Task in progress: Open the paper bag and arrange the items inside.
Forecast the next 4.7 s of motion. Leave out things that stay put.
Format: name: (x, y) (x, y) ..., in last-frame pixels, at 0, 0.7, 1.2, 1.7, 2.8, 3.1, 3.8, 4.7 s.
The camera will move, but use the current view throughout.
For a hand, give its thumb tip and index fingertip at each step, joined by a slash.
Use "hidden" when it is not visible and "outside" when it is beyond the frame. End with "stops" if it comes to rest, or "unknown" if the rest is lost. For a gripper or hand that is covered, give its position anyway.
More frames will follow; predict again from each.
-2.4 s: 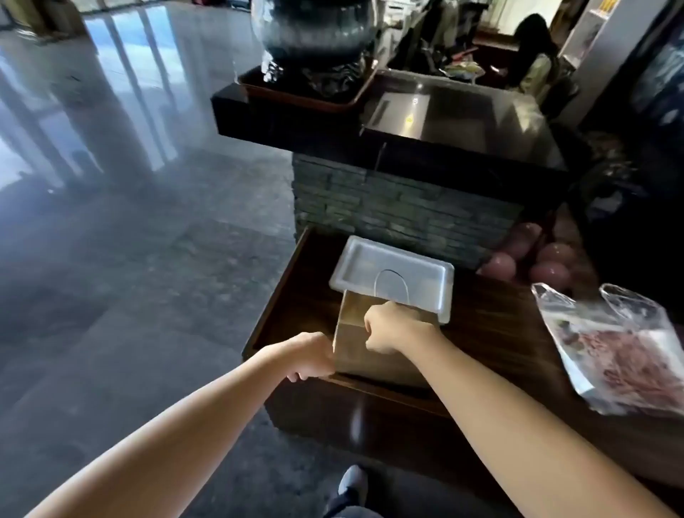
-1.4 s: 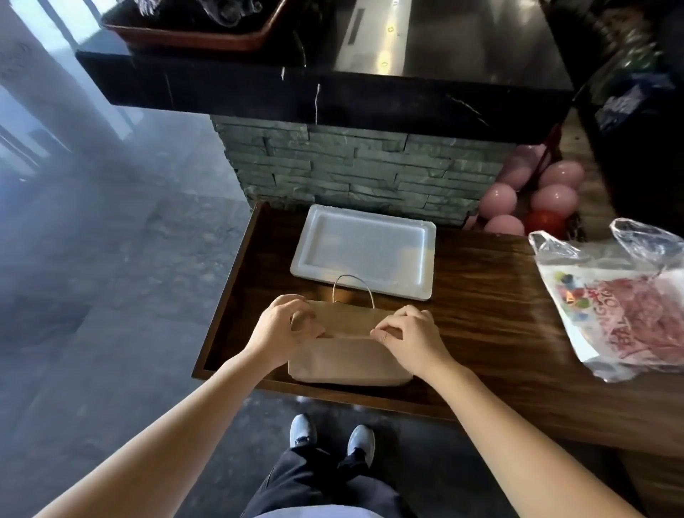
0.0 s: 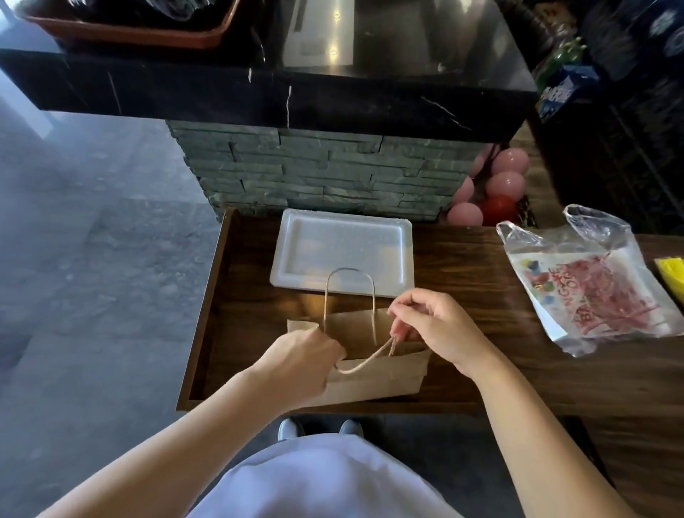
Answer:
brown paper bag: (361, 361) (347, 351) (352, 336) (358, 352) (383, 326) stops
red and white box: hidden hidden (340, 342) (332, 351) (352, 371) (357, 376) (346, 370) (339, 374)
left hand: (322, 359)/(336, 357) (338, 386)/(343, 377) (333, 428)/(355, 408) (331, 423)/(340, 423) (354, 364)/(349, 364) (341, 357)/(332, 344) (338, 360)/(332, 363) (332, 325)/(328, 342)
right hand: (393, 306)/(387, 316) (351, 355)/(352, 359) (371, 317)/(337, 278) (347, 341)/(343, 331) (350, 352)/(343, 335) (355, 353)/(349, 348) (346, 333)/(340, 342) (349, 328)/(343, 343)

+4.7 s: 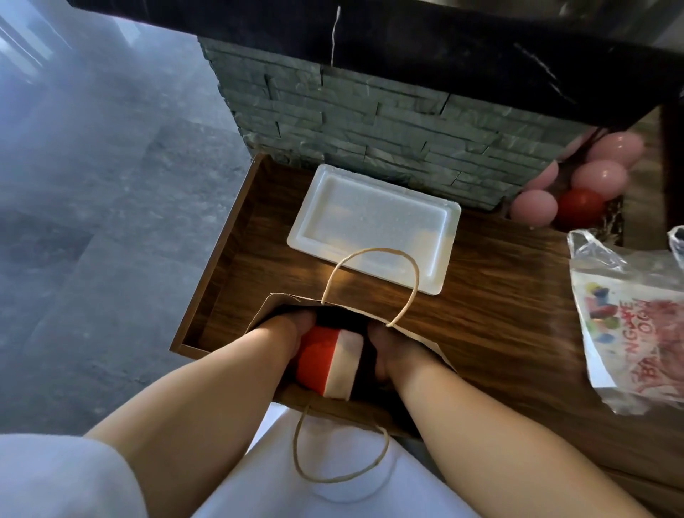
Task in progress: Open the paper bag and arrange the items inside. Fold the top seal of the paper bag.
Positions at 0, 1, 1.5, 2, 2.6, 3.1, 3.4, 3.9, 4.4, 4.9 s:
brown paper bag: (351, 363) (351, 363) (351, 363) (351, 363) (351, 363) (351, 363) (351, 363) (351, 363) (358, 346) (345, 346)
red and white box: (330, 362) (350, 370) (332, 351) (339, 356) (333, 356) (334, 356) (340, 353) (341, 338) (341, 338) hidden
small pale carton: hidden (319, 352) (302, 355) hidden hidden hidden hidden (311, 329) (311, 329) hidden
left hand: (335, 309)/(329, 324) (326, 327)/(321, 325) (319, 317)/(314, 308) (344, 338)/(361, 328) (335, 361)/(348, 347) (339, 341)/(352, 338) (346, 338)/(357, 340) (223, 312)/(254, 291) (292, 336)/(309, 320) (313, 317)/(298, 283)
right hand: (353, 317)/(342, 332) (338, 337)/(340, 351) (341, 336)/(341, 344) (371, 350)/(370, 343) (369, 344)/(372, 327) (372, 343)/(373, 327) (378, 346)/(373, 335) (463, 429)/(457, 376) (402, 386)/(412, 342) (397, 350)/(421, 340)

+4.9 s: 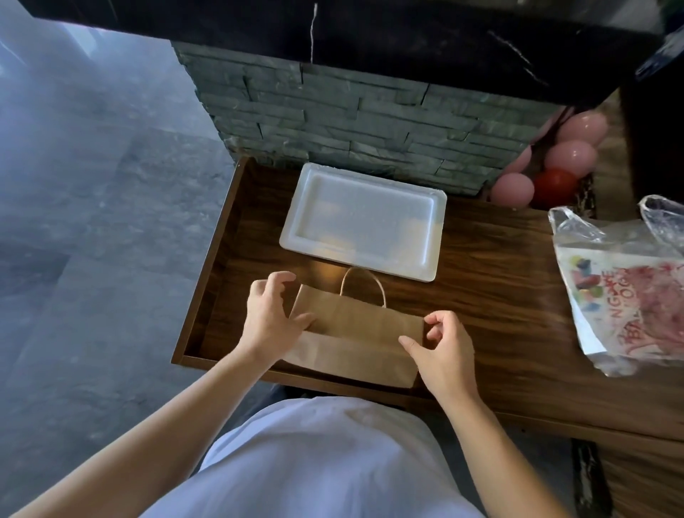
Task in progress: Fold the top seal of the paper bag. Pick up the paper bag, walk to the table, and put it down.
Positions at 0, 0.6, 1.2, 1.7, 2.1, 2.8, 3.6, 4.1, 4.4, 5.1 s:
brown paper bag: (355, 336) (351, 330) (350, 330) (359, 331) (356, 328) (336, 327) outside outside hidden hidden
left hand: (316, 314)/(297, 282) (309, 328)/(318, 319) (324, 335)/(331, 322) (328, 333)/(329, 322) (320, 330)/(323, 316) (291, 325)/(295, 316) outside unknown
right hand: (400, 337)/(423, 325) (367, 340)/(364, 333) (366, 342)/(356, 333) (396, 352)/(395, 339) (398, 349)/(393, 337) (385, 314)/(381, 315) outside outside unknown

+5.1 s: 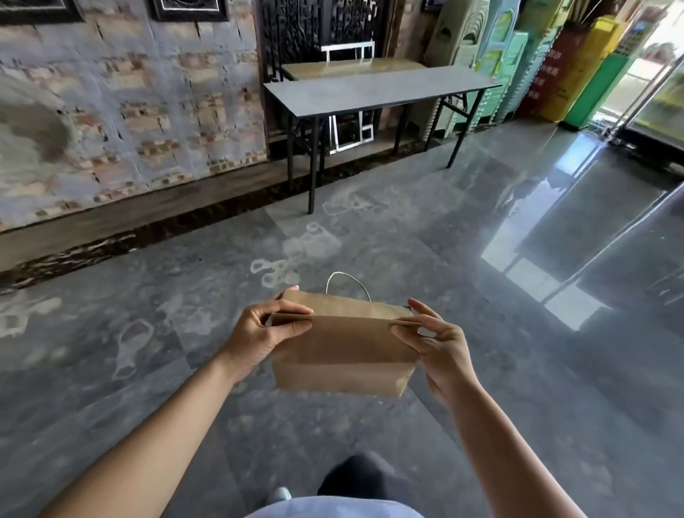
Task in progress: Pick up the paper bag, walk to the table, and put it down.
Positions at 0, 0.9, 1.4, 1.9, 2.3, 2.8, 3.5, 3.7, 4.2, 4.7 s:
brown paper bag: (344, 344) (373, 122) (363, 67) (344, 58) (338, 72) (337, 71) (338, 73) (338, 74) (339, 73) (341, 66)
left hand: (310, 330)/(311, 316) (359, 108)/(357, 112) (352, 59)/(352, 59) (335, 55)/(334, 54) (330, 75)/(328, 72) (332, 72)/(330, 70) (324, 75)/(324, 69) (324, 75)/(324, 72) (330, 76)/(325, 72) (323, 61)/(322, 56)
right hand: (392, 332)/(394, 323) (394, 120)/(396, 115) (380, 64)/(380, 66) (356, 58)/(356, 53) (349, 73)/(348, 71) (340, 69)/(340, 72) (354, 74)/(353, 74) (354, 76)/(354, 75) (355, 74)/(354, 74) (354, 59)/(350, 59)

